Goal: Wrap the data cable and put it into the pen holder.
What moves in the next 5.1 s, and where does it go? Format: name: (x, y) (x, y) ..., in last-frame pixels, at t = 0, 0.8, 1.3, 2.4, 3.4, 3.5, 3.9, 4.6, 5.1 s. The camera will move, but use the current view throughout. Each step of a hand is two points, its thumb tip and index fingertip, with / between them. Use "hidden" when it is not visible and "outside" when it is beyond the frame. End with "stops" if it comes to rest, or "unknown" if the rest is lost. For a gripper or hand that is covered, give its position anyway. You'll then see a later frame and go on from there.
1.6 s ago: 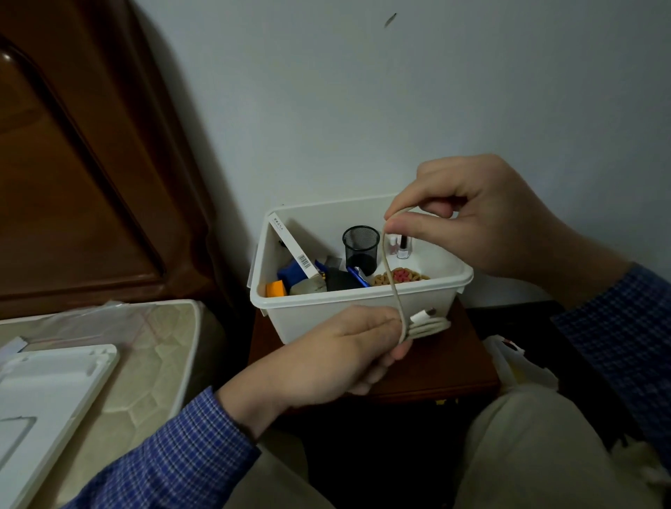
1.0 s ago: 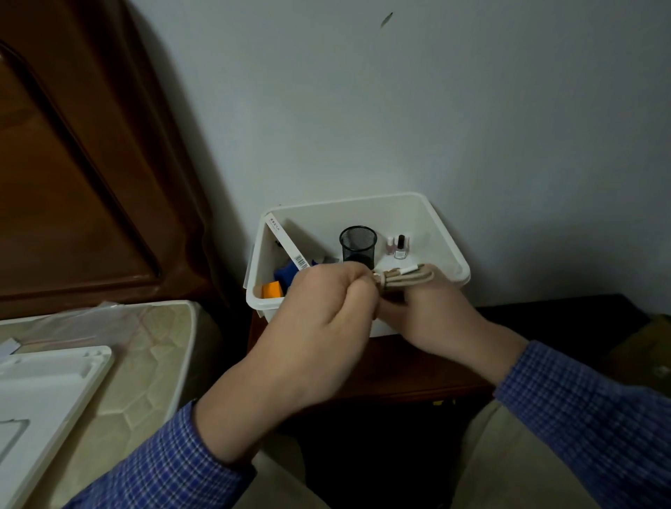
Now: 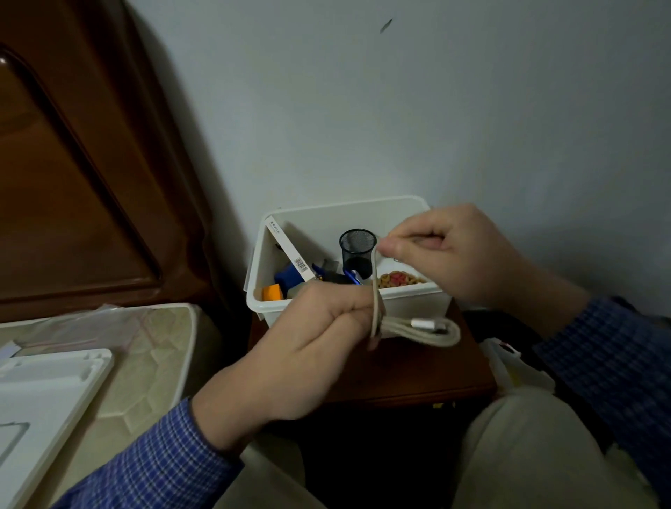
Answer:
beige data cable: (386, 325) (397, 347) (371, 272) (362, 265) (370, 275) (368, 279) (371, 288) (382, 295) (374, 284)
left hand: (374, 309)/(370, 345) (381, 315)/(382, 351) (363, 275)/(381, 272) (358, 275)/(370, 275) (364, 286)/(371, 260) (362, 288)/(371, 265) (366, 294)/(365, 281) (366, 292)/(372, 292) (358, 274)/(370, 287)
right hand: (379, 243)/(378, 254) (380, 249)/(382, 264) (365, 330)/(389, 358) (372, 280)/(365, 279) (386, 269)/(378, 262) (381, 269)/(367, 264) (383, 298)/(369, 288) (377, 306)/(367, 303) (369, 294)/(367, 289)

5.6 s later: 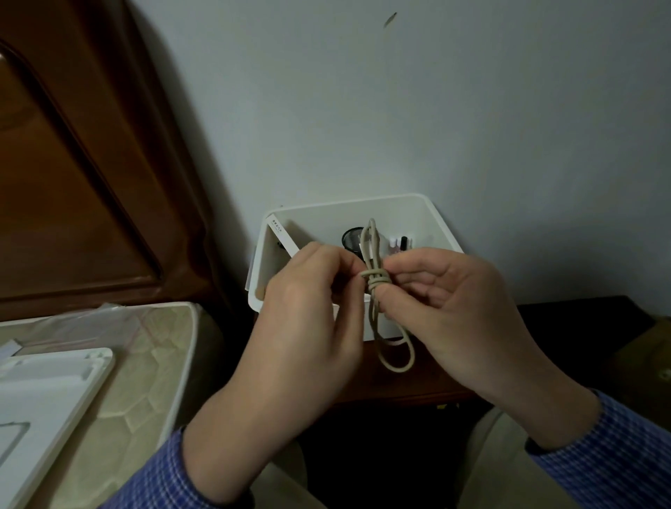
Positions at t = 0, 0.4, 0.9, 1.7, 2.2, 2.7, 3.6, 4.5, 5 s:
beige data cable: (375, 280) (382, 283) (381, 287) (381, 287) (382, 290) (392, 289) (392, 290) (385, 296) (377, 304)
left hand: (361, 275)/(368, 279) (365, 281)/(364, 262) (364, 291)/(367, 267) (362, 283)/(376, 299) (372, 294)/(378, 298) (370, 290)/(377, 289) (380, 292)/(385, 280) (378, 312)/(368, 301) (375, 283)/(411, 299)
right hand: (370, 294)/(376, 266) (379, 290)/(371, 274) (388, 298)/(383, 265) (389, 299)/(389, 256) (387, 299)/(397, 257) (380, 304)/(400, 266) (378, 307)/(388, 256) (371, 304)/(372, 271) (359, 323)/(369, 299)

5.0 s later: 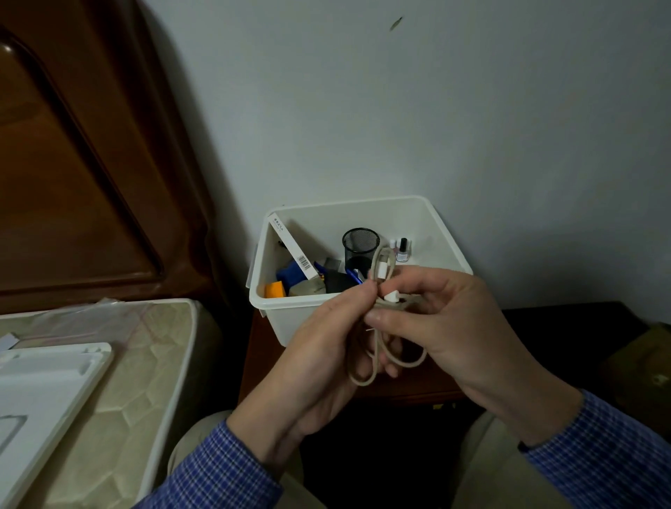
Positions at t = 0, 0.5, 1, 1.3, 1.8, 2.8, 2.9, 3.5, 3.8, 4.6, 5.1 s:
beige data cable: (380, 300) (367, 298) (352, 299) (331, 294) (335, 294) (343, 296) (365, 343) (313, 266) (351, 311) (352, 300) (341, 291)
left hand: (378, 280)/(412, 296) (366, 289)/(376, 312) (352, 291)/(367, 310) (333, 297)/(350, 280) (331, 294)/(340, 297) (348, 302)/(346, 328) (363, 331)/(361, 359) (323, 269)/(327, 293) (345, 319)/(368, 321) (363, 304)/(355, 292) (353, 296)/(359, 280)
right hand: (362, 318)/(372, 295) (364, 315)/(371, 292) (380, 300)/(391, 296) (384, 308)/(396, 306) (380, 332)/(391, 331) (365, 355)/(380, 348) (366, 335)/(382, 322) (355, 329)/(369, 331) (365, 322)/(358, 312) (373, 271)/(360, 249) (367, 292)/(347, 286)

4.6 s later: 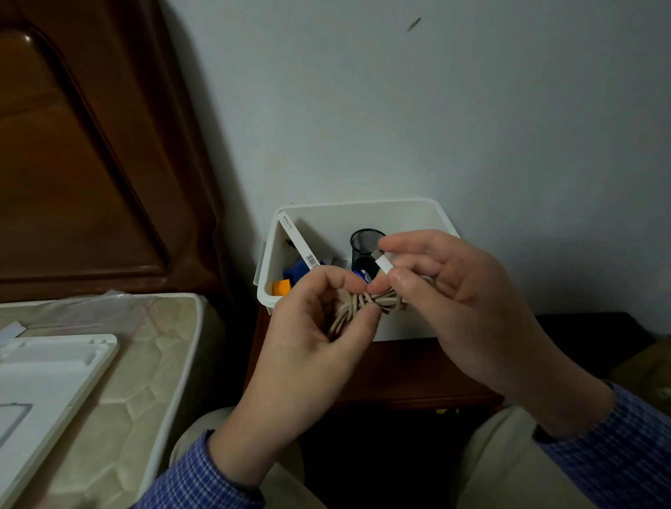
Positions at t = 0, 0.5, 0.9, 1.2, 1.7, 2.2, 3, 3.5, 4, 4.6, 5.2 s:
beige data cable: (367, 301) (356, 292) (356, 293) (360, 292) (359, 279) (351, 270) (351, 281) (363, 279) (377, 278) (374, 268) (379, 197)
left hand: (378, 305)/(370, 293) (369, 297)/(376, 281) (339, 287)/(349, 270) (347, 285)/(356, 296) (349, 285)/(353, 272) (331, 264)/(350, 271) (338, 273)/(350, 273) (339, 267)/(349, 278) (341, 258)/(341, 259) (355, 245)/(367, 265) (370, 229)/(352, 197)
right hand: (390, 272)/(377, 250) (382, 293)/(363, 287) (380, 294)/(367, 283) (379, 289)/(370, 285) (379, 286)/(374, 277) (363, 277)/(362, 266) (359, 281)/(356, 278) (350, 289)/(351, 269) (360, 291)/(363, 271) (377, 281)/(383, 261) (385, 198)/(383, 193)

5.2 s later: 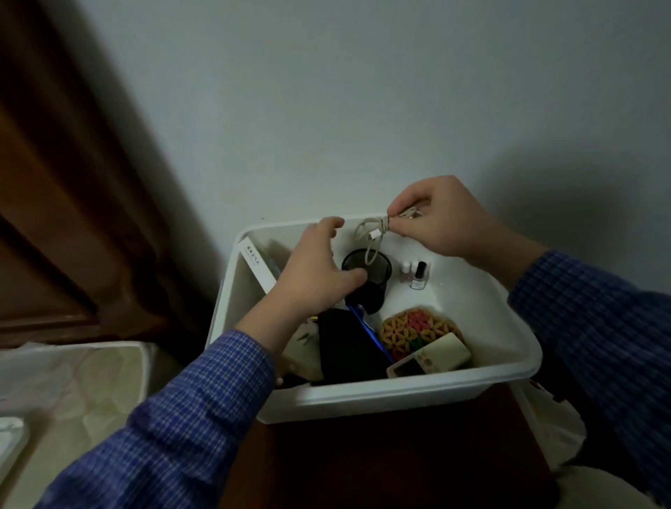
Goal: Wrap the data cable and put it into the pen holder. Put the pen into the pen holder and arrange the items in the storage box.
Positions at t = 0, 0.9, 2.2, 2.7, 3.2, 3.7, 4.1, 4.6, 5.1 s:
beige data cable: (382, 226) (375, 279) (365, 283) stops
blue pen: (371, 333) (371, 333) (371, 333) (371, 333) (362, 312) (383, 252) (375, 257) stops
left hand: (369, 271)/(341, 218) (370, 289)/(356, 289) (344, 317)/(331, 320) (352, 338)/(334, 310) (331, 292)/(325, 285) (320, 286)/(316, 292) (313, 304)/(308, 304) (308, 305)/(310, 290) (309, 288)/(298, 272)
right hand: (390, 224)/(387, 218) (376, 260)/(372, 260) (411, 318)/(407, 321) (368, 324)/(394, 318) (379, 327)/(403, 325) (388, 245)/(385, 246) (385, 230)/(385, 220) (391, 236)/(385, 228) (375, 240)/(377, 233)

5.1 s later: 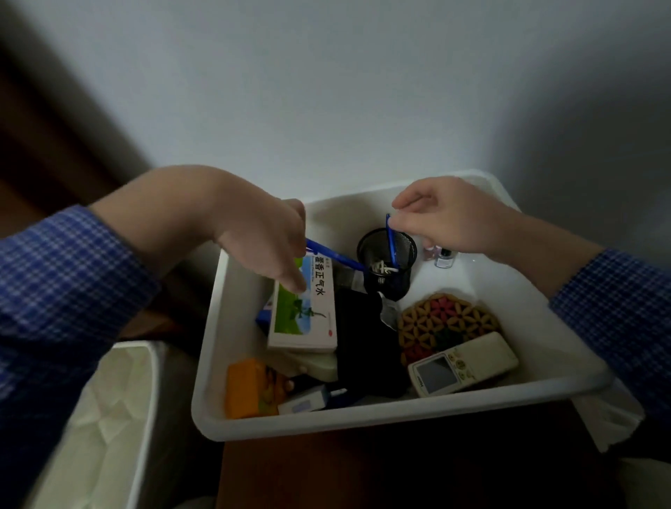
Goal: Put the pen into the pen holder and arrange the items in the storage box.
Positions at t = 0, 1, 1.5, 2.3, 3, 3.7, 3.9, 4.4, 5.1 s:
blue pen: (333, 255) (381, 242) stops
black zip case with red trim: (367, 344) (367, 344) (372, 351) (358, 309) (459, 354) (460, 347) (459, 327) (476, 341) (476, 341)
white and green medicine box: (304, 299) (304, 299) (304, 299) (331, 306) (347, 310) (305, 283) (292, 288) (399, 275) (446, 361)
left hand: (309, 286)/(298, 264) (362, 313)/(346, 296) (371, 343)/(359, 306) (308, 293)/(312, 288) (341, 297)/(322, 298) (299, 267)/(289, 275) (282, 271)/(281, 278) (372, 280)/(377, 268) (321, 320)/(293, 317)
right hand: (388, 218)/(391, 208) (401, 219)/(402, 197) (376, 319)/(409, 322) (380, 298)/(367, 284) (446, 328)/(448, 330) (450, 328)/(437, 319) (447, 300)/(428, 298) (428, 264)/(427, 274) (453, 352)/(443, 337)

